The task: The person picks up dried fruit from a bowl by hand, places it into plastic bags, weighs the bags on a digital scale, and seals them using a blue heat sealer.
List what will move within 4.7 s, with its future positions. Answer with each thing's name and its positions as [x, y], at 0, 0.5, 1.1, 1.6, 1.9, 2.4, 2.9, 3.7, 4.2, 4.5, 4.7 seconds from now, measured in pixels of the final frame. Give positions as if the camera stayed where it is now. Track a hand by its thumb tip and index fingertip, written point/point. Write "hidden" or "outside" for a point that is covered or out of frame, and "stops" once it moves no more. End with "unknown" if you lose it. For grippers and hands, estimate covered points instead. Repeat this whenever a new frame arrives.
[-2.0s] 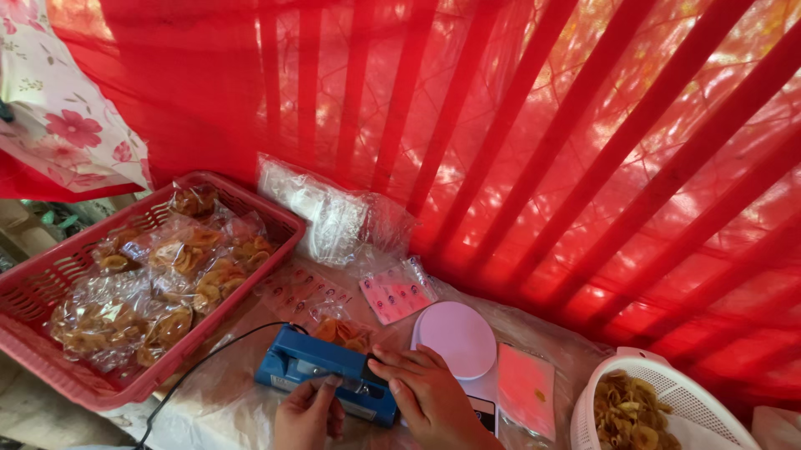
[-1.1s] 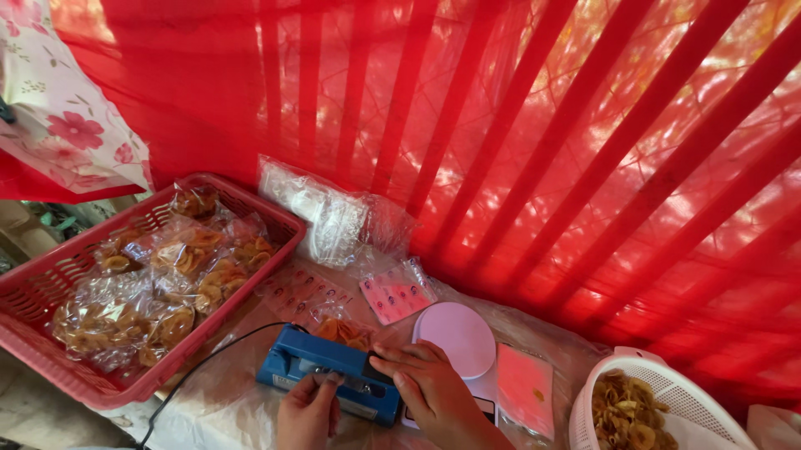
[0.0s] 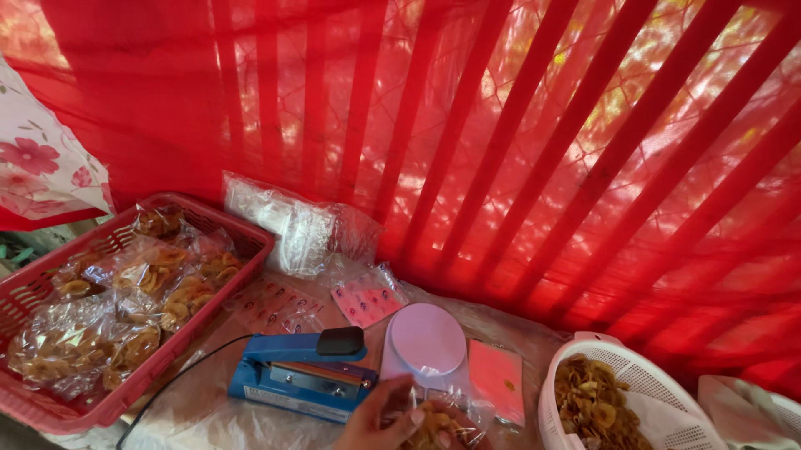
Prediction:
clear bag full of dried fruit: [436, 423] [438, 428] [178, 272] [117, 331] stops
small clear plastic bag: hidden hidden hidden hidden hidden [493, 372] [494, 378] [511, 407] [489, 406] [464, 430] [454, 418]
left hand: [420, 408]/[414, 377] [416, 415]/[427, 404] [130, 269]/[144, 273] unknown
right hand: [434, 423]/[431, 393] [437, 428]/[426, 405] [443, 424]/[423, 411] [491, 423]/[491, 412] [504, 417]/[504, 402] [494, 423]/[495, 404] [515, 422]/[513, 410] [558, 417]/[546, 408] [512, 410]/[518, 396] [475, 416]/[482, 407] [481, 411]/[488, 406]

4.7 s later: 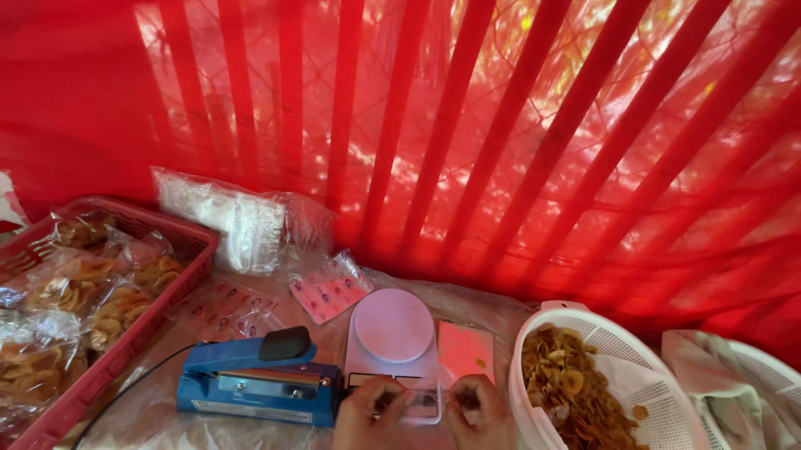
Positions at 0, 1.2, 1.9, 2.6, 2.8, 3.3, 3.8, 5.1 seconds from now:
small clear plastic bag: [423, 406] [401, 395] [419, 386] [481, 396] [474, 393] [461, 366] [467, 367] [469, 364]
dried fruit slice: hidden hidden hidden [535, 380] [480, 373] [456, 354] hidden hidden
left hand: [413, 397]/[403, 397] [378, 383]/[389, 366] [411, 375]/[415, 357] [474, 392]/[482, 364] [468, 391]/[475, 365] [449, 363]/[454, 354] [454, 365]/[457, 357] [458, 360]/[468, 340]
right hand: [450, 395]/[457, 389] [621, 402]/[619, 398] [588, 411]/[588, 399] [550, 387]/[547, 384] [490, 383]/[496, 379] [572, 350]/[566, 334] [584, 359]/[582, 358] [524, 371]/[517, 360]

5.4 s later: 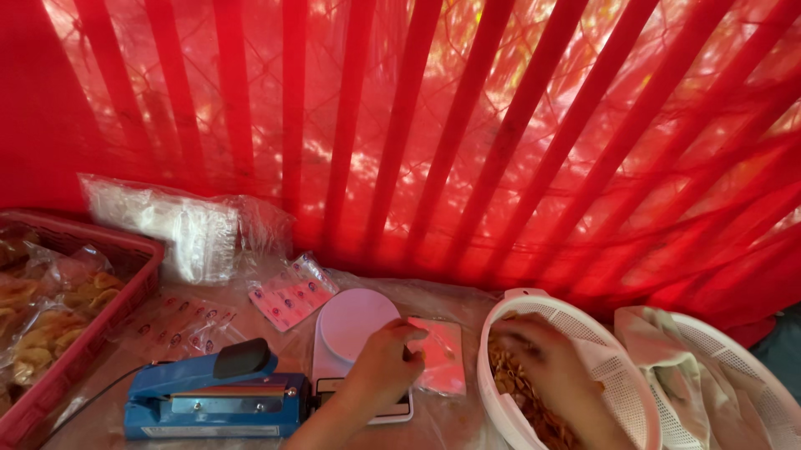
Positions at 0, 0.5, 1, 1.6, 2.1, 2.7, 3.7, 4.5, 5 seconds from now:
small clear plastic bag: [428, 356] [425, 357] [409, 359] [420, 364] [421, 368] [439, 376] [425, 368] [427, 370] [433, 372]
dried fruit slice: hidden hidden hidden [553, 386] [555, 389] [432, 370] hidden hidden hidden
left hand: [421, 355]/[425, 336] [414, 353]/[418, 333] [405, 352]/[408, 333] [411, 358]/[415, 340] [411, 364]/[417, 345] [423, 370]/[431, 351] [411, 364]/[417, 344] [415, 366]/[421, 347] [422, 371]/[428, 352]
right hand: [501, 345]/[498, 333] [545, 413]/[556, 363] [573, 363]/[573, 356] [554, 387]/[560, 388] [558, 388]/[566, 389] [462, 367]/[457, 349] [543, 371]/[549, 348] [516, 356]/[516, 334] [498, 348]/[491, 339]

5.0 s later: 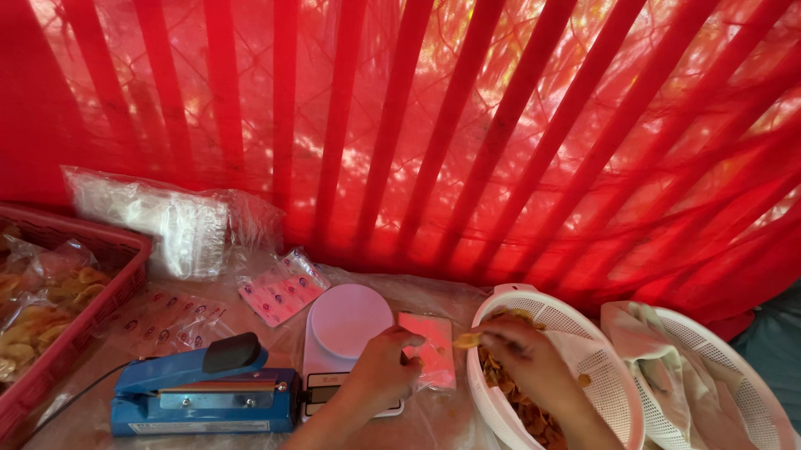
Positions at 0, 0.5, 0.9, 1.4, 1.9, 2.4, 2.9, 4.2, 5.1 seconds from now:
small clear plastic bag: [423, 365] [421, 362] [418, 353] [408, 353] [422, 363] [429, 369] [419, 365] [428, 365] [425, 368]
dried fruit slice: [467, 340] [412, 361] hidden hidden hidden hidden hidden hidden hidden
left hand: [413, 364]/[418, 345] [408, 360]/[418, 354] [402, 349]/[410, 334] [394, 348]/[405, 331] [404, 357]/[415, 339] [417, 365]/[431, 337] [405, 363]/[419, 333] [415, 368]/[429, 341] [409, 367]/[421, 337]
right hand: [487, 341]/[480, 332] [447, 357]/[433, 345] [498, 388]/[488, 354] [560, 363]/[556, 352] [532, 364]/[539, 360] [463, 354]/[459, 340] [518, 368]/[518, 340] [488, 352]/[488, 341] [562, 375]/[555, 370]

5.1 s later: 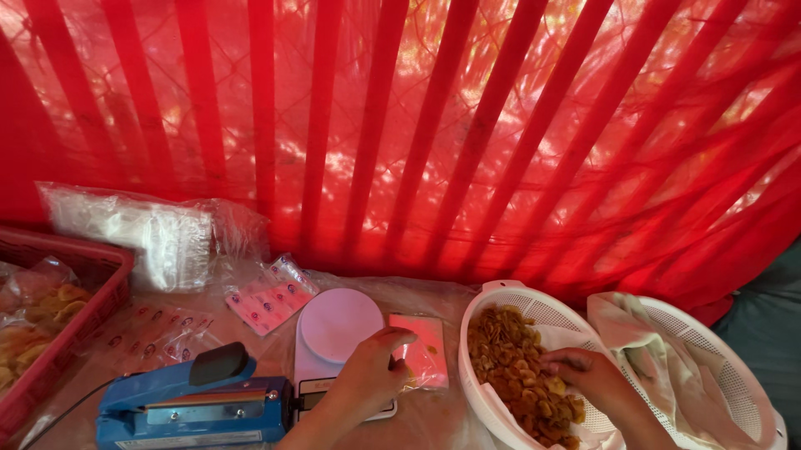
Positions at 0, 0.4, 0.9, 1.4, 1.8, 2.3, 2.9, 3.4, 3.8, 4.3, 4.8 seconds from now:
dried fruit slice: hidden hidden hidden [548, 384] [518, 363] [412, 366] hidden hidden hidden hidden hidden
left hand: [401, 367]/[412, 337] [399, 366]/[414, 337] [396, 368]/[408, 339] [398, 369]/[410, 340] [414, 379]/[422, 349] [406, 365]/[409, 338] [393, 360]/[403, 331] [400, 362]/[408, 336] [400, 366]/[410, 338] stops
right hand: [553, 368]/[546, 362] [539, 393]/[541, 385] [544, 370]/[543, 371] [547, 395]/[549, 384] [533, 365]/[530, 361] [480, 345]/[476, 328] [550, 379]/[542, 361] [529, 365]/[526, 347] [525, 374]/[526, 353] [536, 353]/[535, 348] [532, 370]/[537, 364]

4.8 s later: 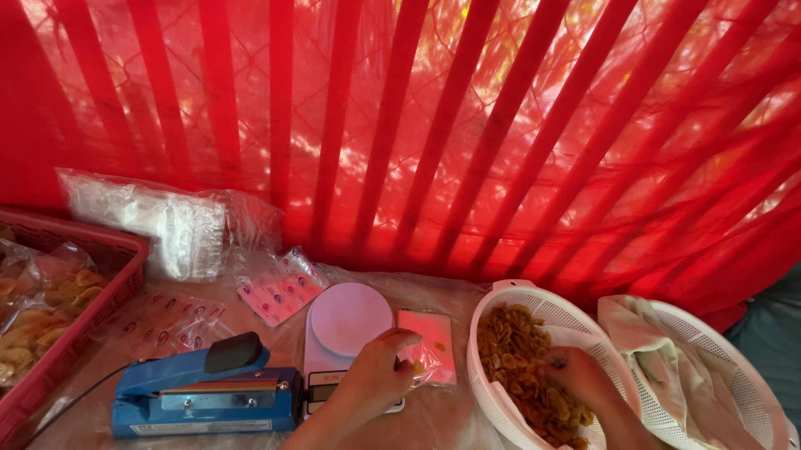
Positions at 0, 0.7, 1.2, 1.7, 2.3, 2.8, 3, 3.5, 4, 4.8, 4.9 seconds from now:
dried fruit slice: hidden hidden [501, 369] [452, 353] hidden hidden hidden hidden hidden hidden hidden
left hand: [407, 367]/[414, 340] [416, 373]/[418, 343] [413, 373]/[420, 344] [433, 376]/[437, 347] [423, 366]/[420, 337] [425, 368]/[424, 340] [423, 371]/[423, 344] [428, 365]/[434, 339] [419, 365]/[423, 335] [421, 365]/[427, 331] [424, 366]/[430, 330]
right hand: [538, 371]/[543, 365] [525, 366]/[531, 365] [507, 374]/[514, 368] [461, 362]/[465, 351] [497, 380]/[487, 344] [505, 344]/[501, 320] [513, 330]/[513, 313] [464, 348]/[457, 333] [527, 351]/[529, 347] [492, 328]/[490, 318] [485, 351]/[480, 328]

